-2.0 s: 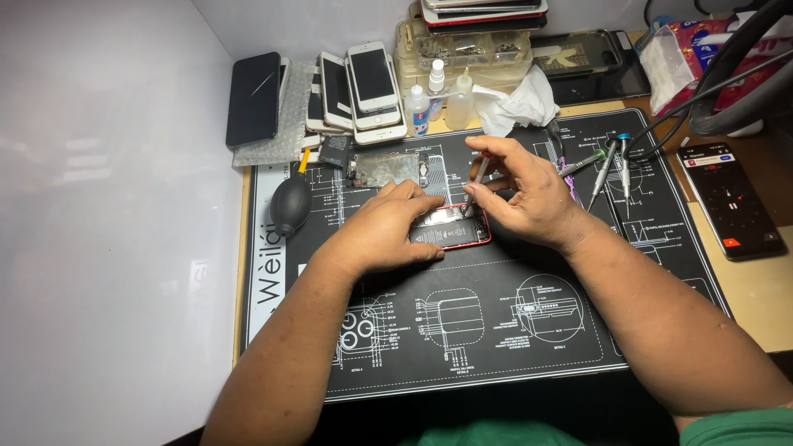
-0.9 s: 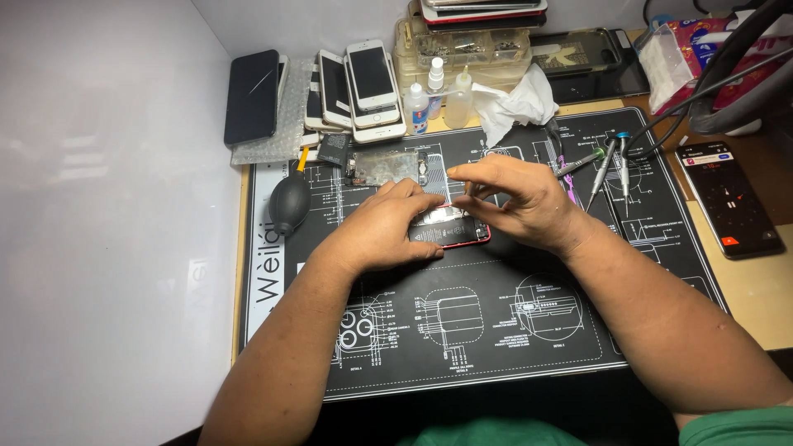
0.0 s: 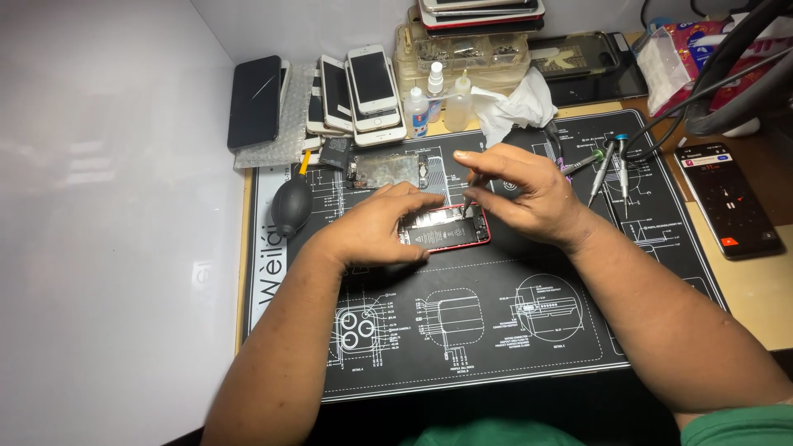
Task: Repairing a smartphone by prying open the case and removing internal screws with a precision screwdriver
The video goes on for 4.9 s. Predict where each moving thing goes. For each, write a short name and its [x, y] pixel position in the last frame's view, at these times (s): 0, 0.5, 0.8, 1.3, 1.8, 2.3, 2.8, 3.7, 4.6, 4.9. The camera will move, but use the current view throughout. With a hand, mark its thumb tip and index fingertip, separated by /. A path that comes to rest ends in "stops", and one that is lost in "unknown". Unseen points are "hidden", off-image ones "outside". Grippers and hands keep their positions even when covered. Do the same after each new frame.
red-capped precision screwdriver: [472, 183] [470, 186] [470, 186] [471, 183] [485, 160] [476, 146] [486, 144] [468, 177] [449, 188] [448, 191]
left hand: [424, 258]/[438, 198] [421, 246]/[438, 197] [421, 248]/[436, 197] [421, 248]/[436, 197] [430, 238]/[438, 197] [450, 198]/[447, 175] [470, 204]/[448, 172] [437, 254]/[435, 208] stops
right hand: [468, 192]/[458, 158] [463, 200]/[451, 160] [463, 200]/[452, 157] [473, 200]/[457, 148] [480, 179]/[494, 115] [475, 146]/[468, 138] [483, 143]/[477, 136] [460, 196]/[450, 195] [443, 201]/[434, 162] [440, 207]/[431, 165]

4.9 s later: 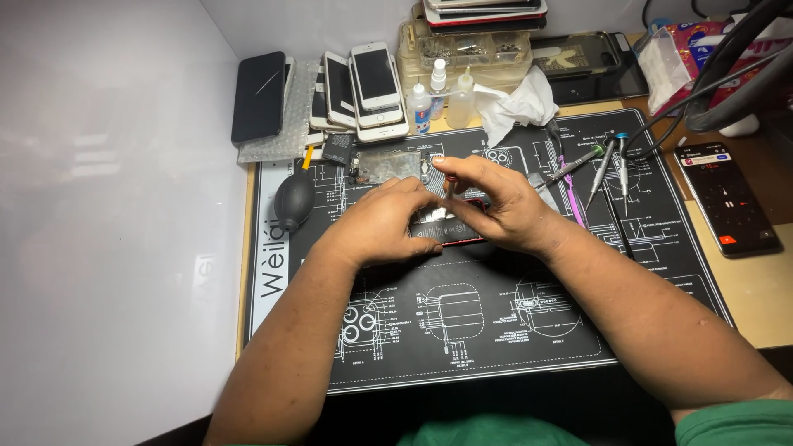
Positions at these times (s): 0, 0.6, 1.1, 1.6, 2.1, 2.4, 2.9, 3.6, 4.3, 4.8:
red-capped precision screwdriver: [451, 186] [451, 185] [451, 186] [473, 168] [497, 116] [484, 124] [485, 128] [494, 124] [494, 130] [486, 134]
left hand: [440, 252]/[437, 206] [440, 251]/[437, 205] [439, 251]/[436, 205] [440, 250]/[438, 205] [449, 207]/[440, 172] [471, 194]/[453, 161] [474, 200]/[457, 173] [462, 196]/[447, 167] [456, 189]/[444, 161] [457, 193]/[446, 168]
right hand: [443, 202]/[435, 160] [452, 199]/[443, 154] [447, 208]/[440, 155] [466, 191]/[481, 121] [482, 142]/[471, 129] [474, 142]/[465, 129] [476, 141]/[468, 125] [484, 137]/[475, 123] [479, 139]/[479, 122] [478, 147]/[478, 135]

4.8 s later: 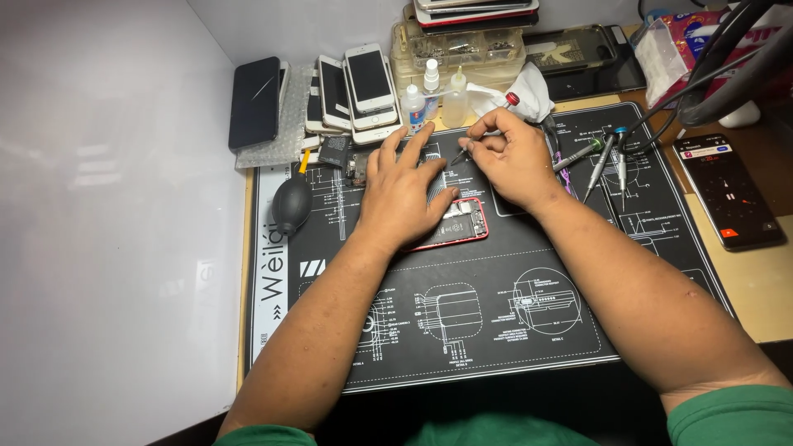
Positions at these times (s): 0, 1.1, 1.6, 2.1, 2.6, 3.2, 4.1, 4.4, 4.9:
red-capped precision screwdriver: [481, 133] [496, 122] [497, 127] [499, 130] [505, 126] [507, 126] [488, 163] [489, 156] [481, 176]
left hand: [452, 192]/[442, 168] [431, 173]/[427, 169] [449, 166]/[446, 166] [442, 168]/[447, 163] [430, 173]/[455, 170] [420, 164]/[435, 156] [444, 213]/[435, 210] [450, 212]/[438, 208] [447, 190]/[433, 189]
right hand: [473, 146]/[473, 134] [480, 136]/[484, 124] [486, 143]/[484, 131] [488, 143]/[485, 131] [496, 146]/[487, 135] [501, 144]/[487, 135] [479, 182]/[472, 166] [475, 176]/[472, 158] [466, 184]/[463, 185]

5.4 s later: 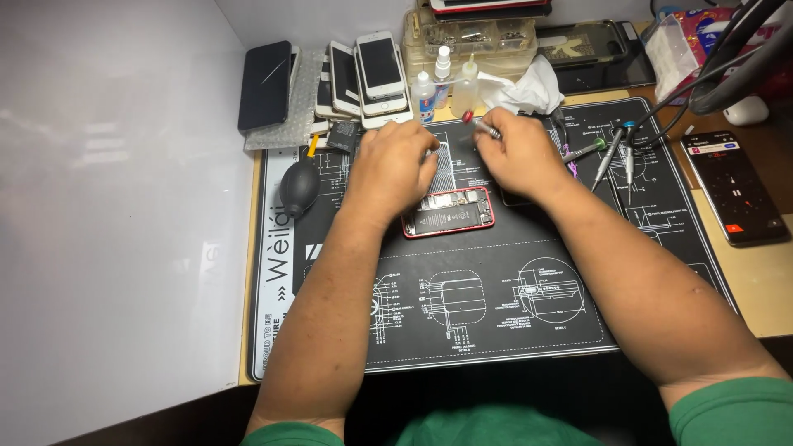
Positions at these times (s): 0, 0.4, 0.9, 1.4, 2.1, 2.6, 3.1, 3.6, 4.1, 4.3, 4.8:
red-capped precision screwdriver: [489, 129] [483, 134] [488, 161] [485, 193] [474, 189] [486, 200] [486, 206] [528, 128] [523, 139] [519, 144] [524, 149]
green-capped precision screwdriver: [581, 152] [581, 152] [581, 152] [581, 152] [581, 152] [581, 152] [581, 152] [543, 165] [500, 180] stops
left hand: [436, 159]/[433, 150] [430, 160]/[425, 151] [440, 194]/[441, 185] [440, 210]/[438, 198] [441, 212]/[440, 198] [441, 211]/[439, 197] [440, 210]/[440, 197] [450, 200]/[452, 191] [475, 205]/[475, 192] [479, 197]/[481, 179] [486, 201]/[484, 175]
right hand: [484, 138]/[483, 135] [479, 139]/[480, 139] [479, 175]/[479, 167] [476, 205]/[476, 204] [471, 203]/[474, 199] [478, 210]/[473, 205] [489, 219]/[470, 207] [521, 118]/[494, 122] [526, 111]/[511, 148] [523, 118]/[510, 148] [529, 116]/[517, 145]

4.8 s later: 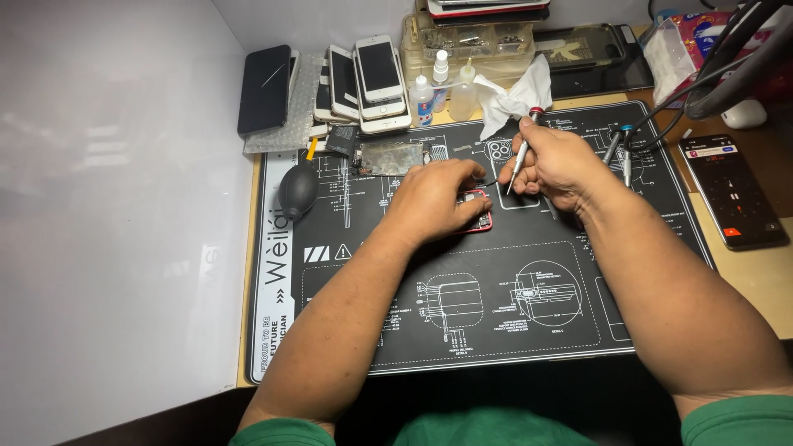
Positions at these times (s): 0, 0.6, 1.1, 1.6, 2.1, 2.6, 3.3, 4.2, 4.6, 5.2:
red-capped precision screwdriver: [522, 151] [510, 140] [551, 132] [569, 108] [495, 147] [484, 156] [472, 164] [442, 187] [441, 187] [428, 190]
opened red smartphone: [476, 217] [476, 217] [476, 217] [476, 217] [476, 217] [446, 215] [465, 222] [452, 227] stops
green-capped precision screwdriver: [496, 182] [505, 177] [523, 165] [547, 149] stops
left hand: [483, 203]/[482, 177] [441, 176]/[439, 172] [442, 179]/[442, 172] [438, 174]/[436, 174] [436, 184]/[441, 183] [410, 205]/[416, 198] [427, 257]/[434, 209] stops
right hand: [526, 118]/[515, 147] [509, 145]/[509, 149] [545, 149]/[548, 140] [551, 100]/[556, 104] [494, 141]/[475, 146] [484, 166]/[479, 157] [469, 179]/[501, 96] [442, 201]/[434, 152] [439, 200]/[431, 152] [424, 197]/[410, 160]

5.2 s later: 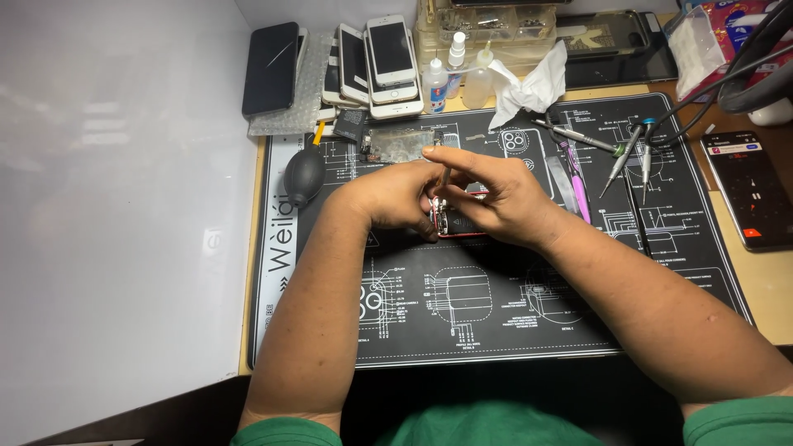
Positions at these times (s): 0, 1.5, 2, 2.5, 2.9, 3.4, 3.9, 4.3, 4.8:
red-capped precision screwdriver: [444, 178] [452, 181] [452, 182] [452, 182] [470, 165] [535, 96] [518, 107] [516, 110] [527, 104]
opened red smartphone: [461, 219] [459, 219] [459, 219] [457, 220] [467, 217] [481, 214] stops
left hand: [432, 245]/[441, 200] [436, 249]/[442, 201] [435, 246]/[437, 203] [437, 248]/[435, 205] [434, 245]/[438, 200] [431, 246]/[441, 201] [461, 162]/[460, 146] [479, 173]/[482, 148] [484, 178]/[480, 154]
right hand: [439, 186]/[427, 146] [456, 185]/[444, 143] [450, 195]/[439, 149] [451, 200]/[442, 145] [465, 182]/[480, 113] [517, 120]/[506, 114] [508, 122]/[496, 117] [507, 126]/[496, 123] [515, 121]/[505, 114]

